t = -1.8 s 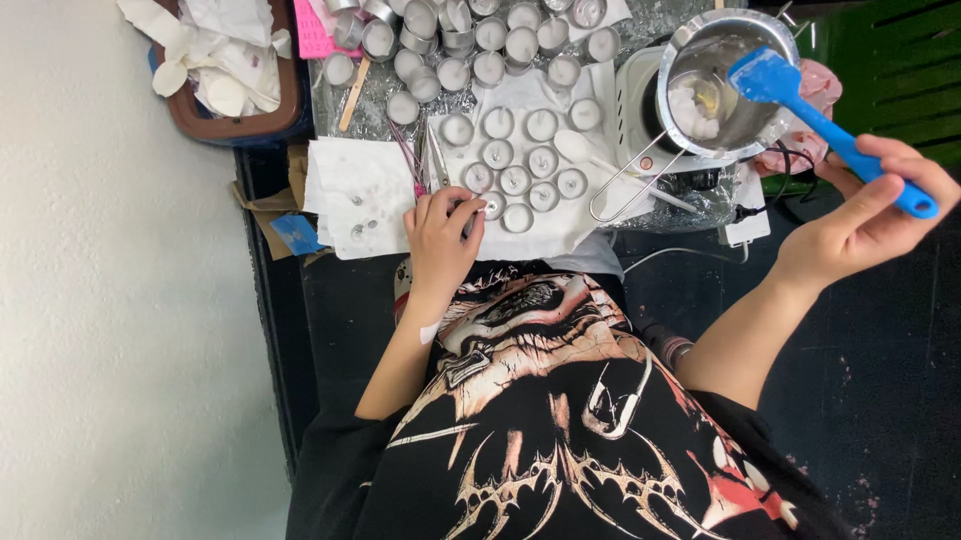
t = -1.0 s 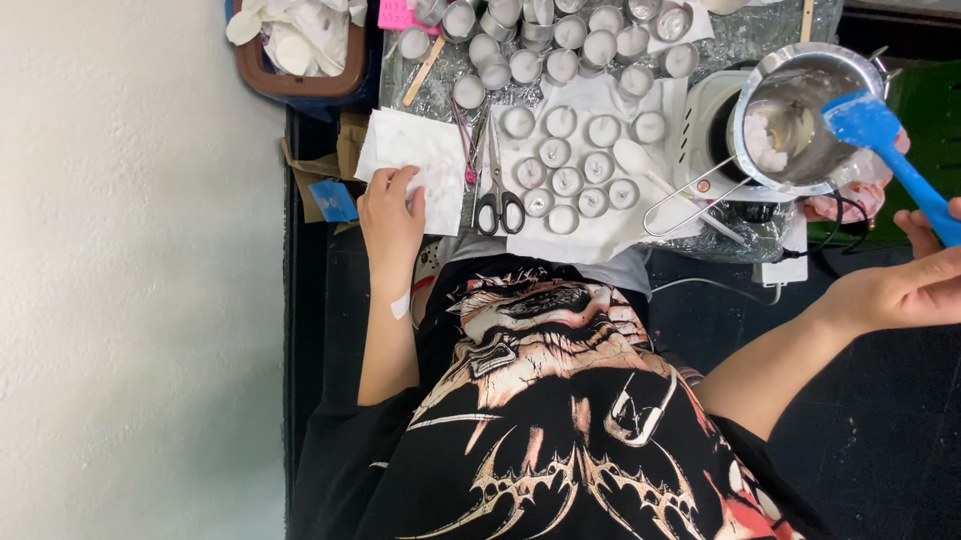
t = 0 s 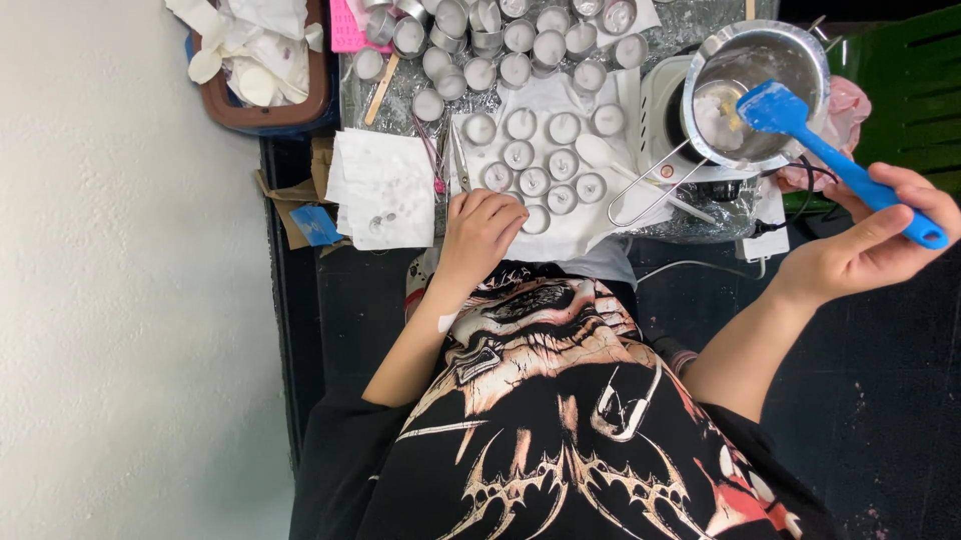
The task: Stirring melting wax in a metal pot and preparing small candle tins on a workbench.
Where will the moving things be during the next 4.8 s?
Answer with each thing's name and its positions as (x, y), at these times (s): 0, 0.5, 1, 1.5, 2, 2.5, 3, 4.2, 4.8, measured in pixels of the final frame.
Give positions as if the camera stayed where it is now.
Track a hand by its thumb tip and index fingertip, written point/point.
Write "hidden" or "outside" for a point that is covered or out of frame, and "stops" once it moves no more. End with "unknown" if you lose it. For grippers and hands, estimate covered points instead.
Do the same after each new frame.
blue silicone spatula: (829, 154) (804, 161) (802, 161) (805, 161) (803, 160) (800, 161) (798, 160) (780, 179) (781, 177)
left hand: (524, 220)/(522, 212) (530, 223)/(526, 220) (529, 219)/(526, 218) (532, 226)/(528, 217) (527, 224)/(528, 222) (533, 229)/(533, 230) (529, 229)/(526, 215) (643, 236)/(652, 179) (621, 215)/(635, 163)
right hand: (901, 217)/(910, 188) (865, 207)/(869, 186) (865, 207)/(866, 186) (867, 205)/(868, 185) (861, 203)/(865, 183) (862, 203)/(863, 182) (860, 200)/(860, 182) (840, 171)/(822, 179) (843, 177)/(821, 182)

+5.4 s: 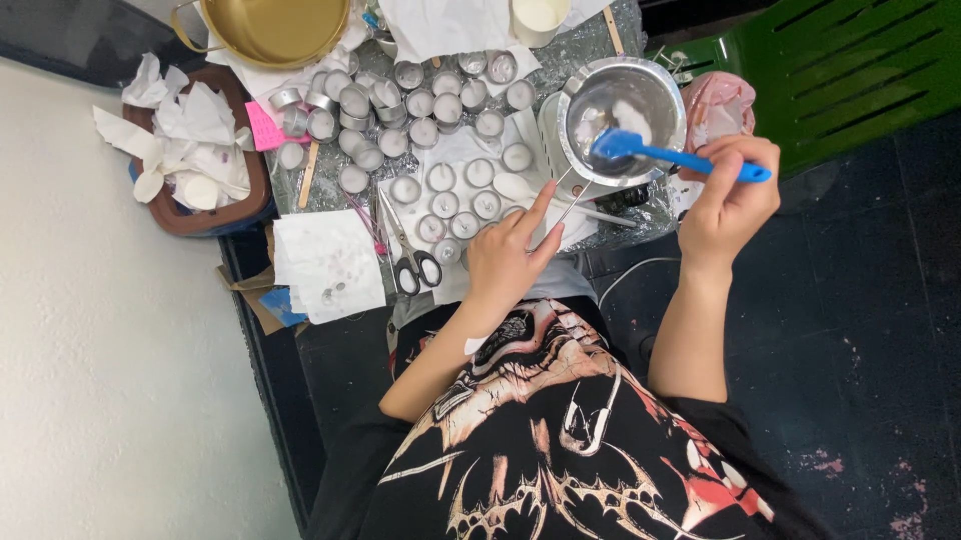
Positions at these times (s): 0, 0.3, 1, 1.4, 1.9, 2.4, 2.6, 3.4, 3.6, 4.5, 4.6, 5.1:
blue silicone spatula: (679, 158) (684, 160) (727, 144) (713, 158) (673, 116) (718, 125) (680, 141) (744, 127) (705, 130) (705, 159) (704, 130) (712, 105)
left hand: (560, 226)/(554, 180) (560, 226)/(554, 181) (560, 227)/(555, 182) (561, 229)/(555, 183) (559, 228)/(553, 183) (560, 227)/(552, 182) (560, 227)/(554, 182) (561, 228)/(555, 183) (560, 227)/(554, 182) (559, 225)/(549, 180) (562, 219)/(542, 185) (582, 196)/(553, 161)
right hand: (733, 148)/(718, 153) (743, 148)/(725, 154) (779, 151)/(793, 135) (765, 163)/(775, 159) (705, 77)/(714, 92) (802, 106)/(786, 97) (729, 122)/(727, 125) (815, 127)/(808, 119) (789, 112)/(773, 117) (755, 143)/(764, 156) (761, 94)/(767, 104) (736, 82)/(747, 88)

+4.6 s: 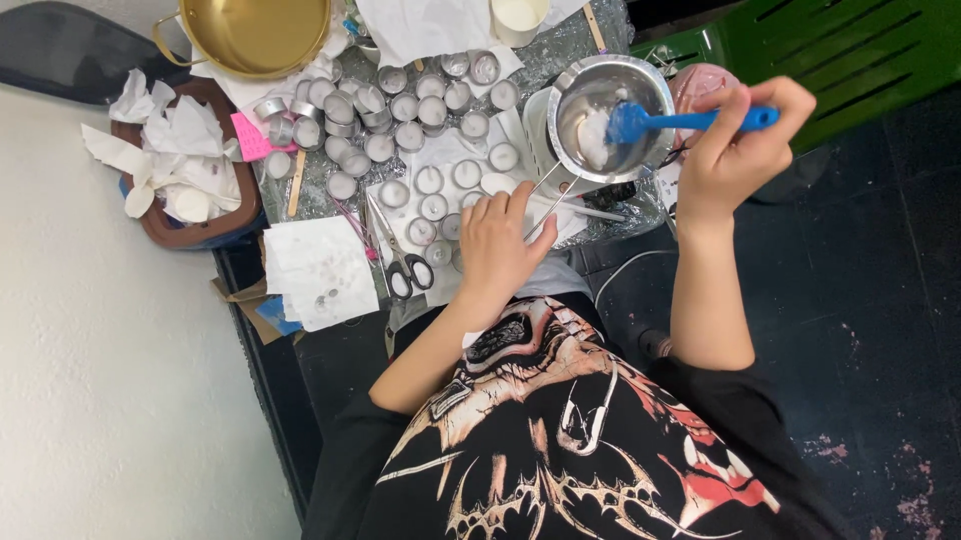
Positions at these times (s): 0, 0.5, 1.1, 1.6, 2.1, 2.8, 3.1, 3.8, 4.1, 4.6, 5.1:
blue silicone spatula: (688, 121) (695, 97) (661, 64) (621, 107) (661, 71) (698, 94) (690, 136) (622, 73) (690, 102) (672, 145) (689, 127)
left hand: (552, 215)/(530, 182) (572, 193)/(542, 158) (563, 191)/(547, 155) (563, 185)/(542, 151) stops
right hand: (742, 84)/(750, 93) (718, 73)/(729, 78) (696, 35)/(698, 35) (660, 98)/(628, 114) (660, 67)/(669, 68) (732, 36)/(716, 66) (718, 94)/(724, 101) (628, 12)/(633, 36) (723, 67)/(727, 73) (705, 126)/(706, 134) (732, 109)/(733, 111)

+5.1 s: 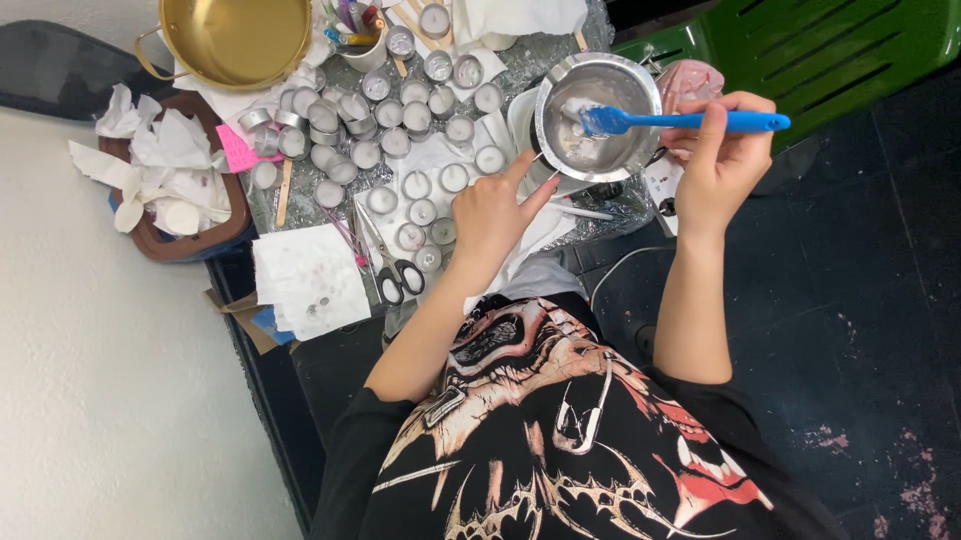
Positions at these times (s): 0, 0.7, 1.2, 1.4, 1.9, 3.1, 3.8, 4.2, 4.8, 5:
blue silicone spatula: (676, 121) (668, 140) (670, 151) (671, 141) (670, 135) (671, 129) (682, 155) (654, 154) (653, 145) (683, 143)
right hand: (717, 102)/(719, 104) (698, 149)/(699, 153) (720, 140)/(714, 139) (708, 144)/(713, 140) (726, 128)/(721, 129) (707, 120)/(706, 125) (743, 143)/(732, 149) (687, 144)/(686, 147) (688, 139)/(686, 143) (734, 137)/(732, 135)

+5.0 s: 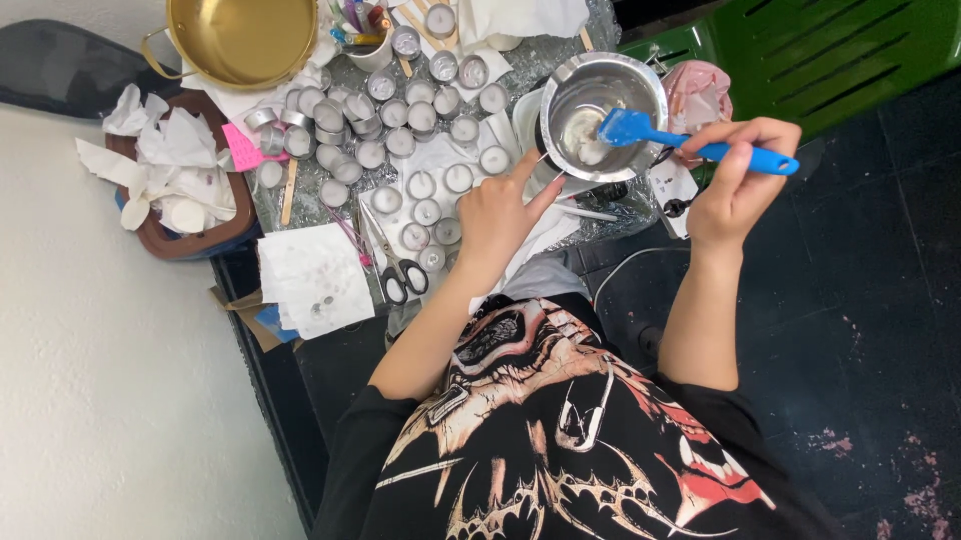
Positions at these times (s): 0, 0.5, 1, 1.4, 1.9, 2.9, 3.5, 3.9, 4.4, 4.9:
blue silicone spatula: (689, 144) (671, 139) (664, 141) (690, 153) (688, 147) (692, 142) (658, 145) (693, 140) (652, 151) (656, 142)
right hand: (741, 138)/(739, 136) (701, 131)/(701, 138) (694, 131)/(693, 140) (746, 139)/(736, 144) (742, 141)/(736, 140) (754, 134)/(742, 140) (707, 141)/(698, 139) (759, 143)/(747, 137) (692, 152)/(682, 142) (690, 138)/(686, 138)

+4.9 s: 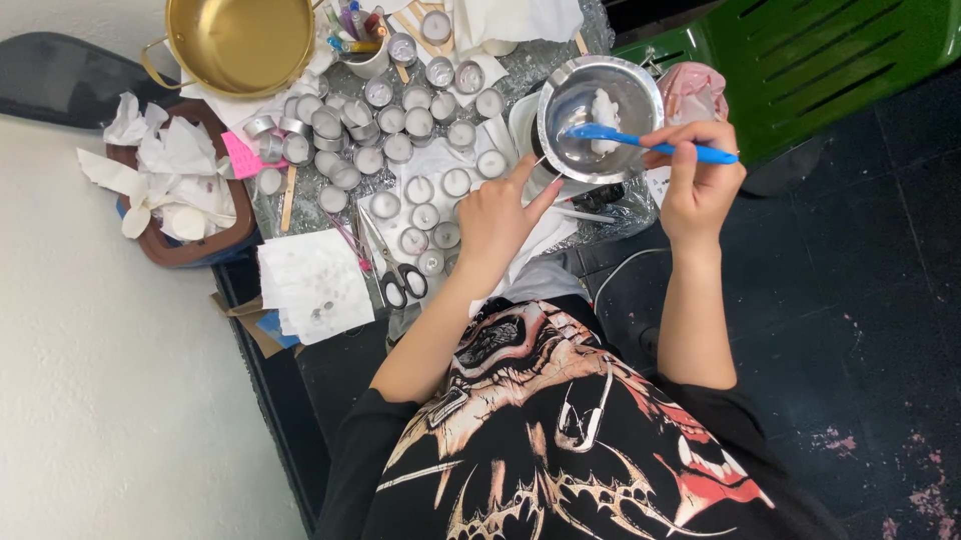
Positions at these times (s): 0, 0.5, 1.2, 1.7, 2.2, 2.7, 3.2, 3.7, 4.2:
blue silicone spatula: (649, 143) (671, 144) (647, 134) (652, 129) (660, 134) (649, 122) (639, 100) (648, 92) (676, 119)
right hand: (682, 137)/(679, 138) (715, 145)/(714, 143) (684, 128)/(679, 131) (699, 120)/(691, 127) (693, 116)/(698, 120) (678, 108)/(683, 108) (673, 109)/(678, 102) (677, 100)/(675, 95) (712, 94)/(716, 95)

